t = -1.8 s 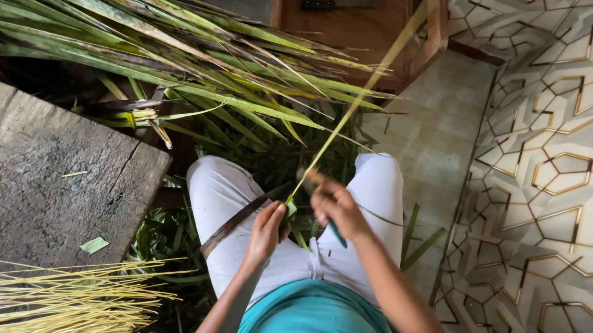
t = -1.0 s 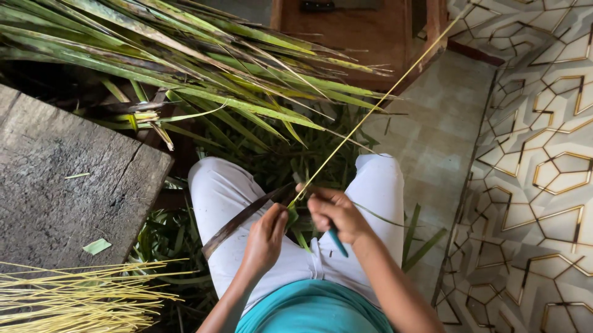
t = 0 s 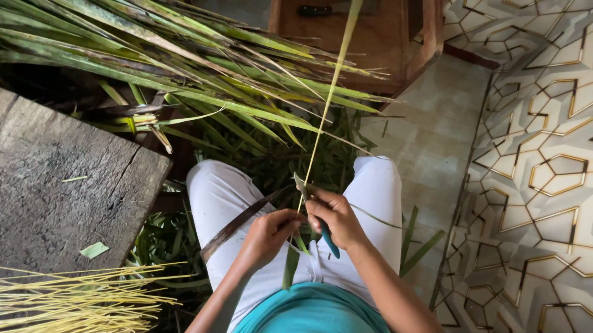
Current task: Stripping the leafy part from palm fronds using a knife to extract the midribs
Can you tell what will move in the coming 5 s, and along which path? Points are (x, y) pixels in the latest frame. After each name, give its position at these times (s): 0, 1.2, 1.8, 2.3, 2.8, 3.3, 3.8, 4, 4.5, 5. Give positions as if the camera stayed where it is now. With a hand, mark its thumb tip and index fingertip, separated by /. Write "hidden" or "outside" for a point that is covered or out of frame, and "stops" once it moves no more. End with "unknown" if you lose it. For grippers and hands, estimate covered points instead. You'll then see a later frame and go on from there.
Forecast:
small knife with blue handle: (318, 216) (326, 230) (321, 227) (327, 204) (318, 203) (313, 225) (321, 207) (321, 205) (321, 199) (312, 219)
thin yellow palm midrib: (317, 143) (255, 242) (273, 248) (274, 253) (273, 255) (265, 242) (282, 243) (285, 242) (272, 246) (272, 244)
left hand: (298, 225)/(302, 220) (301, 254)/(307, 250) (297, 225)/(301, 218) (286, 235)/(291, 230) (282, 239)/(282, 232) (283, 215)/(285, 214) (293, 224)/(296, 224) (292, 228)/(295, 228) (279, 232)/(283, 230) (281, 222)/(289, 223)
right hand: (306, 200)/(299, 196) (318, 214)/(305, 198) (313, 223)/(302, 201) (317, 190)/(313, 171) (308, 194)/(306, 180) (302, 207)/(298, 195) (314, 192)/(318, 170) (313, 190)/(314, 167) (317, 183)/(310, 171) (304, 202)/(295, 189)

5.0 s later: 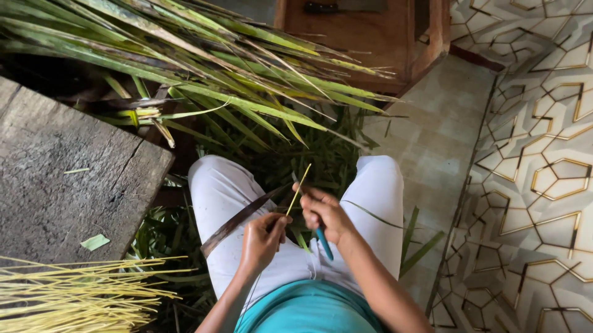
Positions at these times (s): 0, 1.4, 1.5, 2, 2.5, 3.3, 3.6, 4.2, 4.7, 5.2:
small knife with blue handle: (313, 217) (316, 213) (303, 231) (315, 210) (313, 201) (304, 209) (310, 220) (308, 215) (329, 225) (335, 247)
thin yellow palm midrib: (273, 242) (262, 246) (263, 244) (241, 261) (99, 282) hidden hidden hidden hidden hidden
long green palm leaflet with midrib: hidden hidden hidden hidden hidden hidden (194, 123) (213, 124) (284, 153) (330, 163)
left hand: (283, 221)/(291, 222) (273, 227)/(278, 228) (275, 222)/(279, 222) (267, 236)/(268, 234) (177, 247)/(181, 249) (226, 166)/(226, 166) (209, 124)/(213, 123) (212, 137)/(222, 137) (300, 209)/(297, 197) (312, 251)/(308, 214)
right hand: (305, 201)/(296, 188) (307, 197)/(301, 180) (290, 218)/(283, 197) (307, 191)/(301, 178) (305, 185)/(301, 173) (293, 192)/(290, 179) (301, 202)/(296, 190) (300, 199)/(295, 188) (325, 206)/(321, 194) (331, 228)/(326, 212)

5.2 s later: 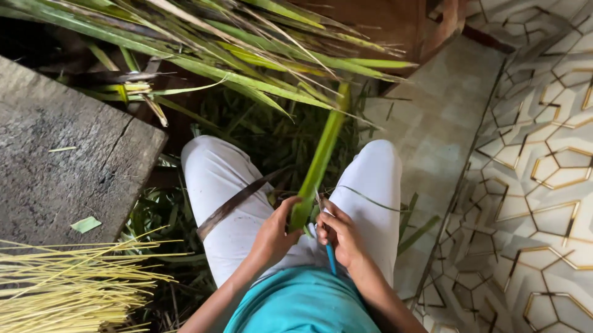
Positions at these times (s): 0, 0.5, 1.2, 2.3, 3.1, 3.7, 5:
small knife with blue handle: (326, 233) (336, 223) (310, 223) (326, 208) (347, 154) (343, 153) (341, 147)
long green palm leaflet with midrib: (324, 148) (405, 131) (379, 97) (328, 124) (309, 163) (287, 159) (228, 192)
left hand: (302, 236)/(300, 198) (306, 218)/(308, 226) (291, 214)/(295, 223) (285, 224)/(286, 238) (269, 225)/(274, 226) (241, 215)/(250, 197) (199, 240)/(201, 213)
right hand: (322, 214)/(319, 198) (328, 207)/(329, 214) (305, 225)/(300, 219) (326, 180)/(319, 165) (348, 139)/(346, 122) (344, 124)/(344, 106) (344, 122)/(344, 123)

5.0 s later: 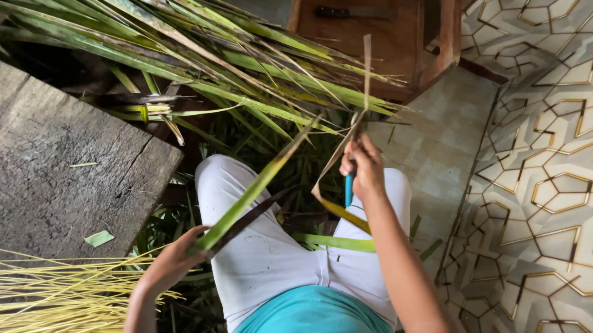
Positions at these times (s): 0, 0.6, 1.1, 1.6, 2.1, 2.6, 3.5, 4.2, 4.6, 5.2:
small knife with blue handle: (350, 166) (379, 159) (376, 169) (371, 203) (313, 231) (311, 228) (327, 222) (335, 199) (350, 170) (313, 228)
long green palm leaflet with midrib: (239, 208) (241, 203) (236, 212) (255, 174) (308, 164) (328, 172) (303, 203) (293, 205) (255, 220) (279, 201)
left hand: (210, 256)/(213, 228) (214, 250)/(215, 244) (209, 264)/(220, 259) (246, 225)/(250, 212) (284, 219)/(282, 209) (291, 208)/(292, 225) (294, 228)/(290, 229) (277, 235)/(276, 221) (238, 244)/(239, 229) (279, 228)/(273, 206)
right hand: (353, 143)/(354, 144) (382, 138)/(386, 127) (374, 146)/(379, 124) (349, 198)/(334, 172) (303, 214)/(299, 187) (300, 215)/(296, 211) (323, 198)/(316, 179) (333, 176)/(326, 159) (351, 143)/(349, 124) (301, 211)/(297, 188)

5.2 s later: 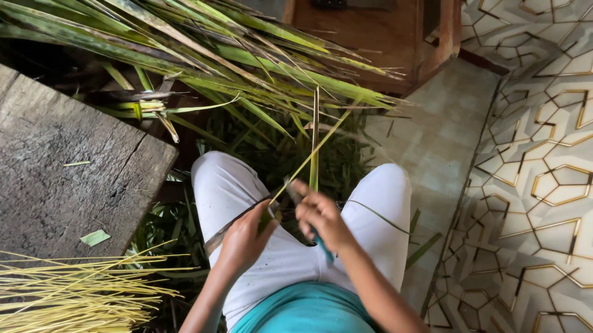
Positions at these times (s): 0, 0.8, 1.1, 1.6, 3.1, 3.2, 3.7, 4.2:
small knife with blue handle: (310, 224) (304, 237) (338, 209) (314, 228) (336, 214) (324, 220) (366, 184) (321, 226)
long green palm leaflet with midrib: (276, 197) (287, 200) (290, 220) (287, 209) (290, 229) (291, 224) (270, 234) (277, 223)
left hand: (276, 224)/(270, 202) (278, 223)/(284, 225) (279, 237)/(284, 245) (272, 230)/(273, 215) (278, 251)/(288, 246) (288, 245)/(293, 229) (261, 252)/(273, 249) (267, 240)/(272, 215)
right hand: (298, 207)/(294, 184) (292, 228)/(282, 207) (330, 187)/(323, 168) (306, 214)/(295, 196) (328, 194)/(319, 177) (316, 205)/(306, 189) (368, 166)/(363, 146) (312, 211)/(304, 193)

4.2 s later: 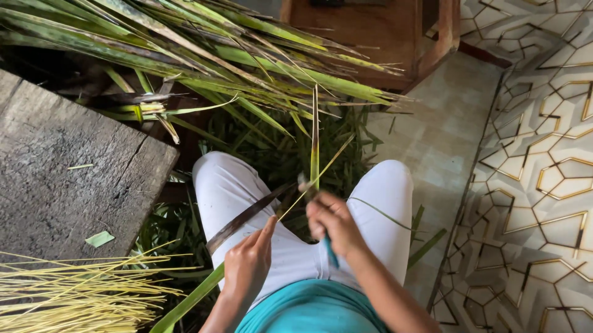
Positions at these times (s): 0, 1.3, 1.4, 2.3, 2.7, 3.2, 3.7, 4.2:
small knife with blue handle: (320, 222) (323, 222) (324, 223) (340, 204) (336, 219) (344, 201) (331, 225) (382, 181)
long green palm leaflet with midrib: (276, 220) (293, 218) (290, 217) (282, 238) (277, 235) (278, 242) (278, 240) (258, 238)
left hand: (266, 238)/(271, 213) (284, 230)/(290, 223) (284, 228)/(289, 220) (276, 246)/(284, 250) (267, 244)/(275, 250) (264, 253)/(271, 261) (265, 249)/(270, 257) (249, 251)/(257, 260)
right hand: (311, 208)/(302, 190) (317, 208)/(309, 191) (315, 208)/(308, 190) (335, 189)/(328, 174) (326, 207)/(320, 182) (338, 186)/(330, 170) (325, 212)/(313, 190) (386, 163)/(381, 142)

